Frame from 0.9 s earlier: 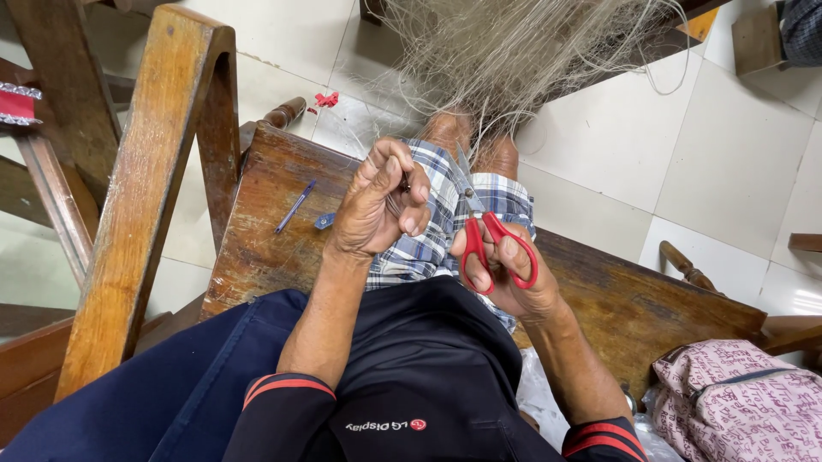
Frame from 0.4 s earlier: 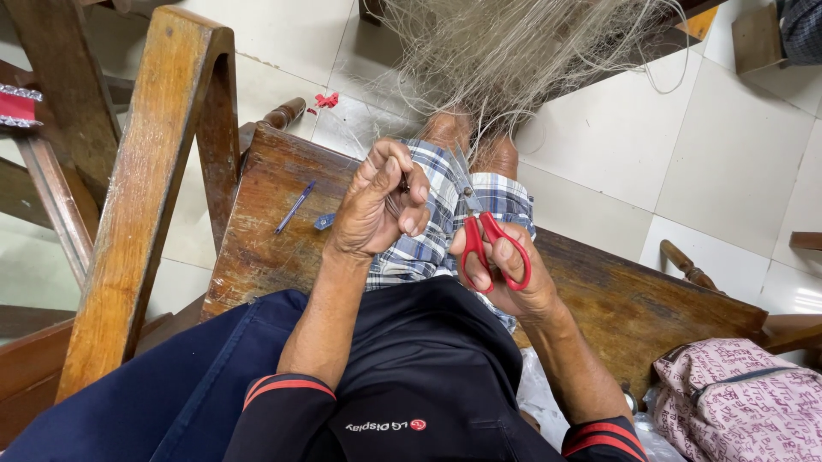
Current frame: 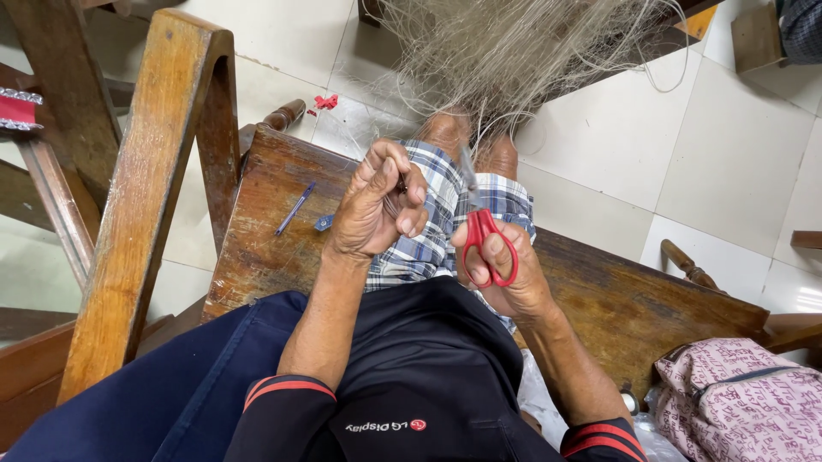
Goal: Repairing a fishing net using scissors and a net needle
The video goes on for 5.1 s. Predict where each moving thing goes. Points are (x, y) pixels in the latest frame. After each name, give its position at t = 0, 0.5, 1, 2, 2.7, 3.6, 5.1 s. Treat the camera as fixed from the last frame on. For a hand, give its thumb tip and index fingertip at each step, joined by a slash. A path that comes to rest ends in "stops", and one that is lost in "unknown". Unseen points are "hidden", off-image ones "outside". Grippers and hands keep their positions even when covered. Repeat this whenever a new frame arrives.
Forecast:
red-handled scissors: (478, 221) (500, 254) (543, 227) (543, 249) (559, 204) (612, 218) (587, 219)
strand of clear fishing line: (380, 166) (370, 160) (367, 154) (382, 166) (384, 161) (405, 162) (415, 172)
left hand: (393, 162)/(403, 165) (376, 148)/(386, 147) (369, 144)/(379, 140) (388, 155)/(396, 153) (379, 155)/(389, 153) (416, 165)/(420, 153) (427, 166)/(428, 169)
right hand: (488, 238)/(454, 239) (514, 294)/(475, 273) (516, 266)/(502, 222) (530, 270)/(518, 229) (586, 217)/(554, 179) (638, 235)/(610, 191) (606, 232)/(579, 195)

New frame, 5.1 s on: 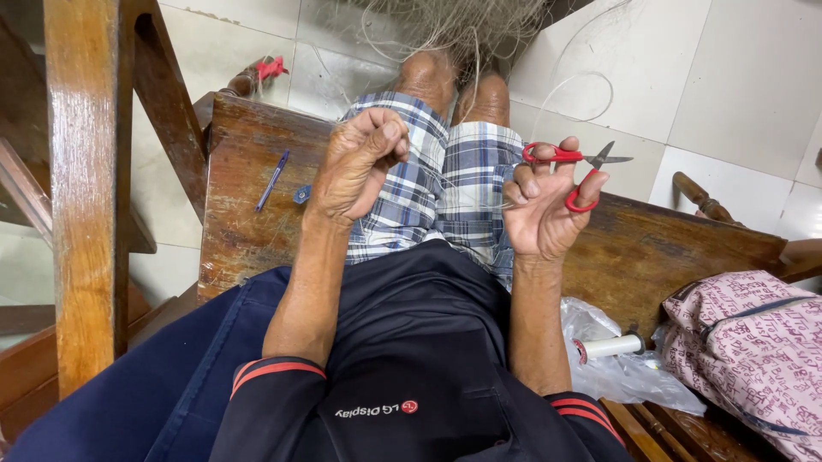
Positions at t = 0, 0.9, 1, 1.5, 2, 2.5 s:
strand of clear fishing line: (385, 131) (412, 121) (410, 122) (399, 125) (386, 129) (385, 139)
left hand: (397, 123)/(399, 126) (415, 120)/(422, 124) (413, 119)/(420, 123) (403, 124)/(411, 127) (388, 121)/(396, 124) (396, 127)/(403, 130)
right hand: (605, 178)/(573, 139) (626, 184)/(596, 144) (625, 183)/(596, 144) (608, 183)/(577, 144) (600, 177)/(567, 139) (598, 176)/(566, 140)

